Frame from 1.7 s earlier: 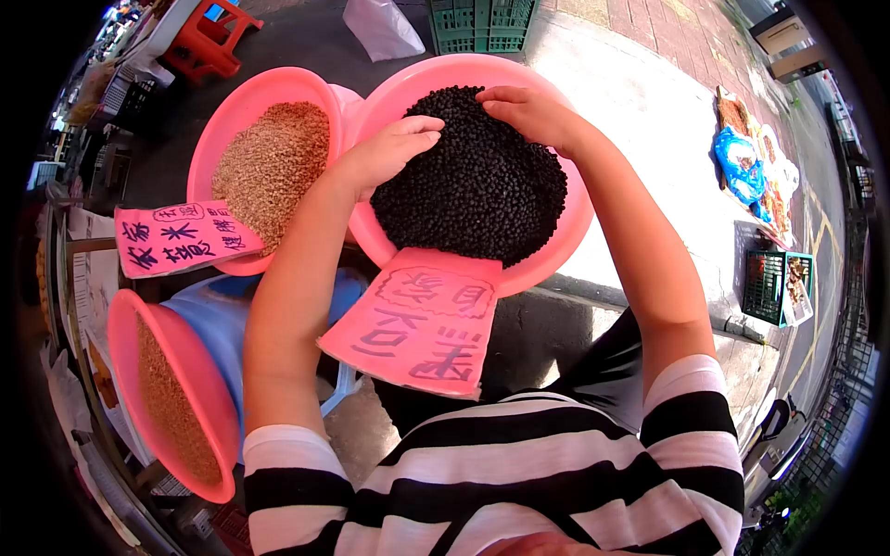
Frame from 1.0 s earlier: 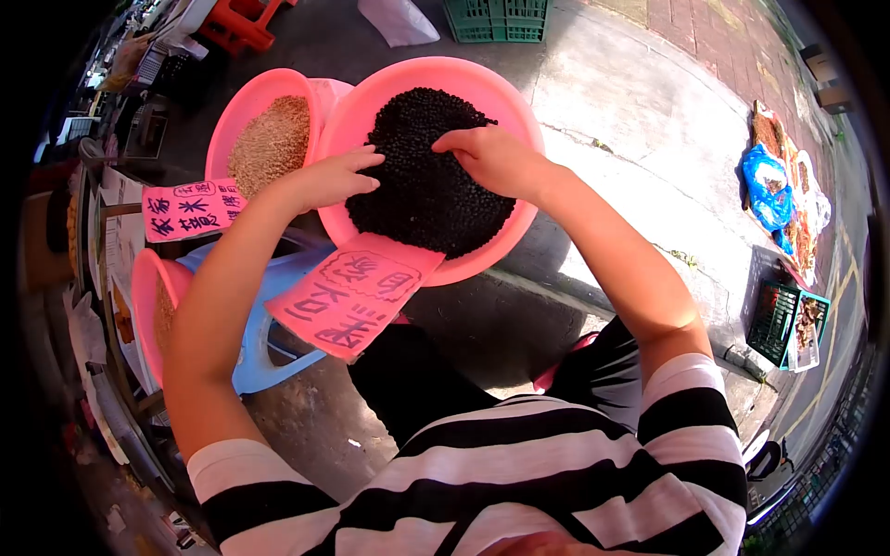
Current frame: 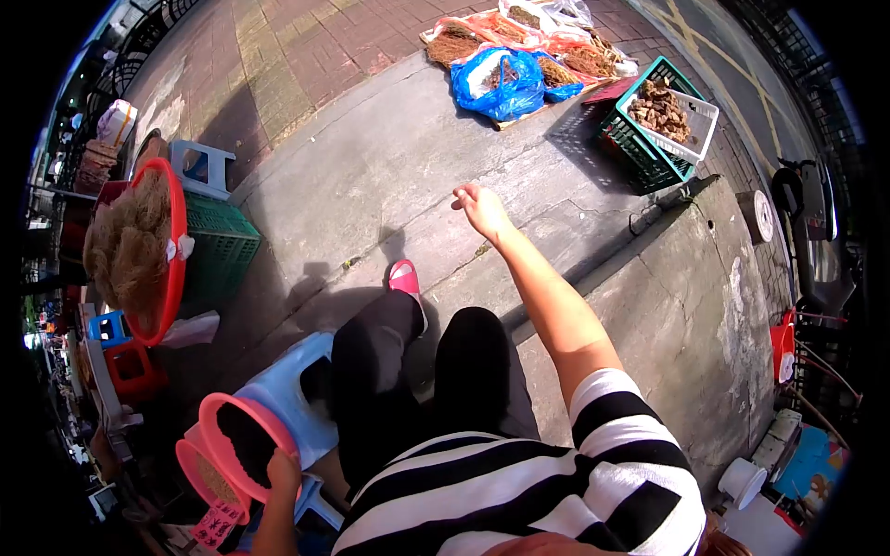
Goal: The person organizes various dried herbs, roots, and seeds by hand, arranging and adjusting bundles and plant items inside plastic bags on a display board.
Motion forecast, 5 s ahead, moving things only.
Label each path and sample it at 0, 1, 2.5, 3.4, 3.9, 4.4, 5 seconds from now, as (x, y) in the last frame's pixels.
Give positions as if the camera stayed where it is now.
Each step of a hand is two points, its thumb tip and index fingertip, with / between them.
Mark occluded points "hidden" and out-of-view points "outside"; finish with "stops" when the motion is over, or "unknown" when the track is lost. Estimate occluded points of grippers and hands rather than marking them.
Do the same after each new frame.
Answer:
left hand: (295, 454)/(284, 457) (266, 117)/(268, 132) outside outside (559, 2)/(567, 4) (557, 5)/(565, 5) (573, 3)/(575, 4)
right hand: (457, 195)/(455, 192) (496, 89)/(504, 100) outside (533, 2)/(534, 6) (565, 17)/(564, 18) (559, 6)/(565, 6) (560, 25)/(562, 28)

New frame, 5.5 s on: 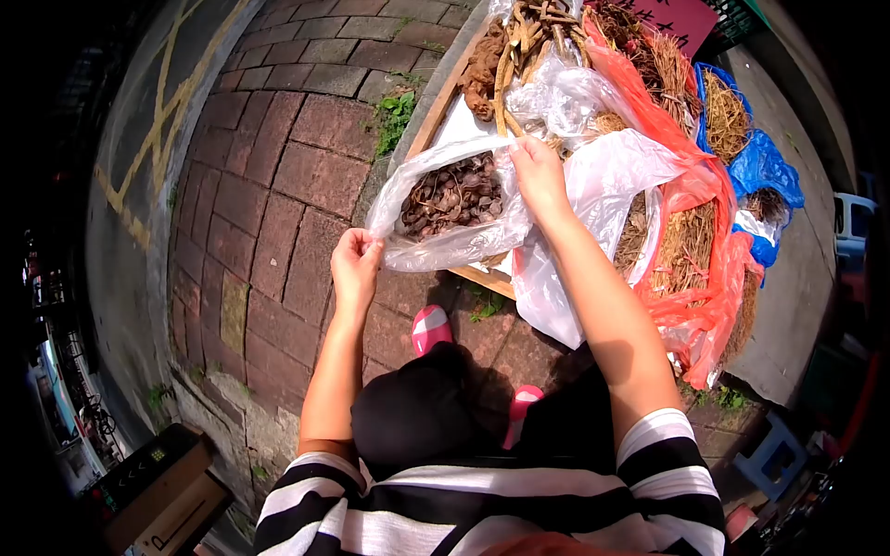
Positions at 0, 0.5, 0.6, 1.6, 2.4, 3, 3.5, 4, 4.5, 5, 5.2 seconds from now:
long curved tan root: (501, 83) (501, 83) (501, 83) (501, 83) (501, 83) (501, 83) (510, 89) (556, 84) (591, 61) (591, 81) (588, 84)
white plastic bag of dried brown stems: (606, 215) (606, 215) (606, 215) (606, 215) (606, 215) (606, 215) (606, 215) (606, 215) (606, 215) (606, 215) (596, 232)
left hand: (380, 239)/(369, 234) (379, 214)/(383, 211) (382, 207)/(378, 203) (396, 176)/(381, 186) (382, 206)/(371, 200) (465, 267)/(475, 251) (452, 274)/(458, 269) (453, 271)/(459, 263) (449, 275)/(463, 266) (483, 272)/(489, 253) (518, 267)/(526, 250)
right hand: (510, 146)/(504, 152) (510, 161)/(514, 139) (510, 166)/(514, 141) (457, 137)/(455, 123) (522, 122)/(523, 119) (572, 160)/(564, 159) (505, 148)/(518, 128) (548, 124)/(544, 109) (567, 119)/(584, 94) (580, 144)/(597, 115) (669, 200)/(671, 194)

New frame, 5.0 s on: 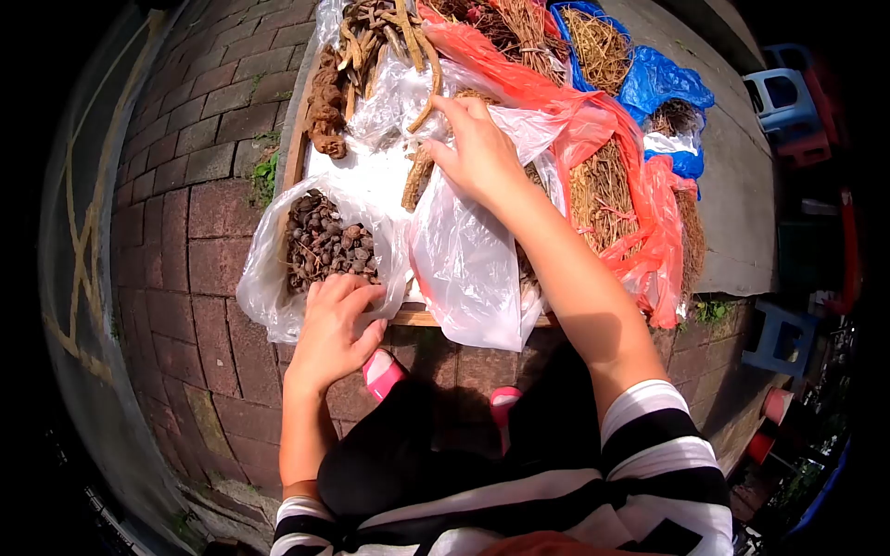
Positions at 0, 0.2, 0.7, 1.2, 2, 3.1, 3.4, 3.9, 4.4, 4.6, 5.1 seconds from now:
white plastic bag of dried brown stems: (480, 239) (492, 225) (486, 234) (523, 236) (619, 189) (619, 189) (619, 189) hidden hidden hidden hidden
left hand: (379, 320)/(377, 298) (405, 305)/(405, 286) (407, 270)/(383, 265) (495, 190)/(485, 146) outside/(459, 515) (798, 368)/(785, 391) (819, 165)/(807, 159) unknown
right hand: (434, 144)/(442, 104) (555, 159)/(556, 152) (550, 223)/(560, 193) (537, 255)/(556, 204) (511, 379)/(514, 332) (868, 263)/(863, 251) unknown

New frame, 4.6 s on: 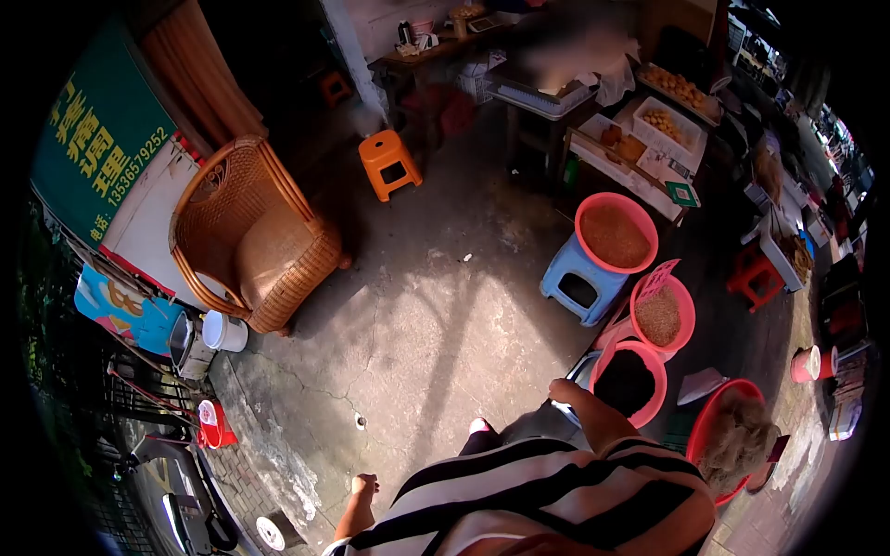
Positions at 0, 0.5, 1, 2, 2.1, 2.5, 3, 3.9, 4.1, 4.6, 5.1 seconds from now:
left hand: (375, 475)/(377, 481) (429, 277)/(429, 279) (356, 205)/(353, 209) (454, 40)/(453, 37) (453, 43)/(451, 38) (446, 40)/(446, 41) (425, 32)/(428, 34) (425, 34)/(428, 36) (431, 24)/(433, 26) (453, 42)/(455, 40) (485, 41)/(489, 40)
right hand: (548, 398)/(551, 396) (565, 345)/(569, 349) (483, 115)/(484, 116) (522, 70)/(530, 67) (522, 70)/(530, 68) (522, 68)/(530, 67) (521, 67)/(531, 65) (523, 72)/(535, 69) (522, 70)/(534, 68) (521, 67)/(532, 64) (517, 57)/(527, 54)

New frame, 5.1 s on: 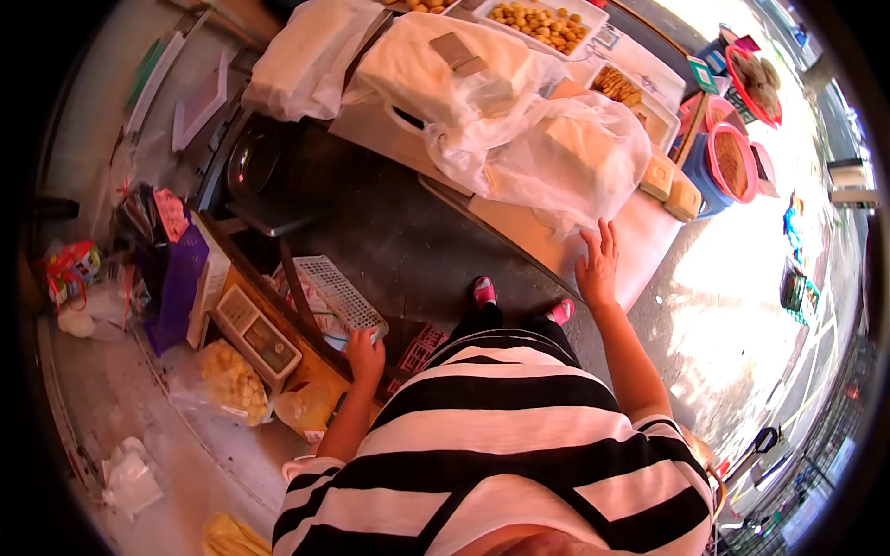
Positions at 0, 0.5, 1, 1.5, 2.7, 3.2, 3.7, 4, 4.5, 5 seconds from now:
translucent white plastic cover sheet: (570, 160) (565, 152) (564, 147) (530, 145) (457, 61) (457, 61) hidden hidden hidden hidden
left hand: (379, 341)/(373, 330) (587, 222)/(586, 215) (640, 231)/(652, 201) (653, 194)/(681, 151) (734, 251)/(724, 254) (790, 236)/(783, 235) (815, 233)/(813, 229) (814, 224)/(811, 221) (816, 198)/(813, 198) (823, 190)/(822, 187)
right hand: (588, 260)/(584, 232) (663, 358)/(670, 345) (663, 402)/(667, 395) (675, 388)/(677, 381) (776, 340)/(765, 342) (803, 308)/(796, 310) (827, 280)/(820, 283) (822, 269)/(818, 271) (826, 231)/(825, 234) (828, 217)/(825, 219)

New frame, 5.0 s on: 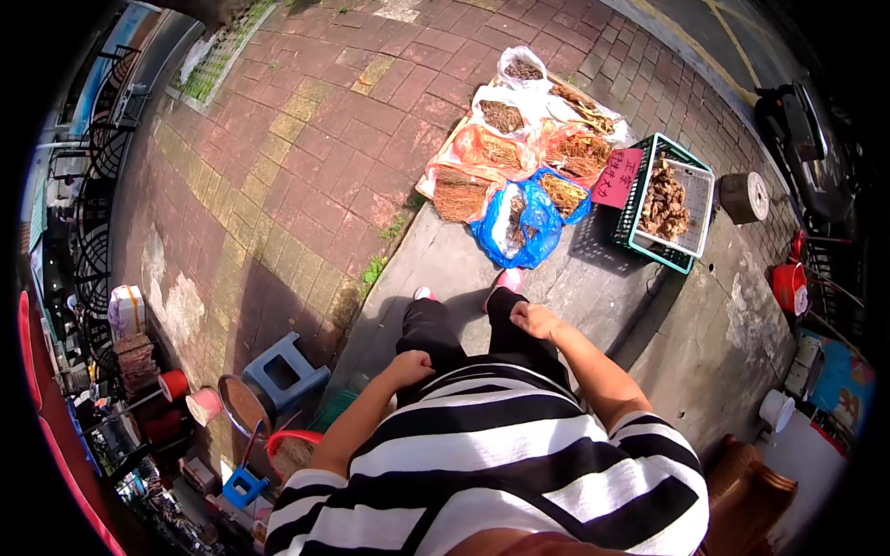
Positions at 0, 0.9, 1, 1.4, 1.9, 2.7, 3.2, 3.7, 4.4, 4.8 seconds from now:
red plastic bag of fibrous roots: (462, 192) (461, 189) (461, 190) (448, 184) (450, 187) (449, 189) (446, 185) (447, 189) (444, 188) (441, 186)
left hand: (433, 374)/(426, 372) (434, 176)/(430, 169) (436, 179)/(435, 173) (413, 168)/(415, 163) (424, 171)/(432, 165) (414, 186)/(418, 188) (412, 184)/(420, 183) (414, 190)/(421, 187) (409, 176)/(413, 171) (444, 205)/(450, 197)
right hand: (511, 318)/(515, 316) (486, 200)/(488, 188) (486, 202)/(487, 192) (479, 195)/(483, 189) (495, 189)/(495, 188) (460, 211)/(474, 199) (457, 183)/(459, 175) (443, 201)/(447, 186) (445, 197)/(448, 192) (458, 198)/(460, 179)

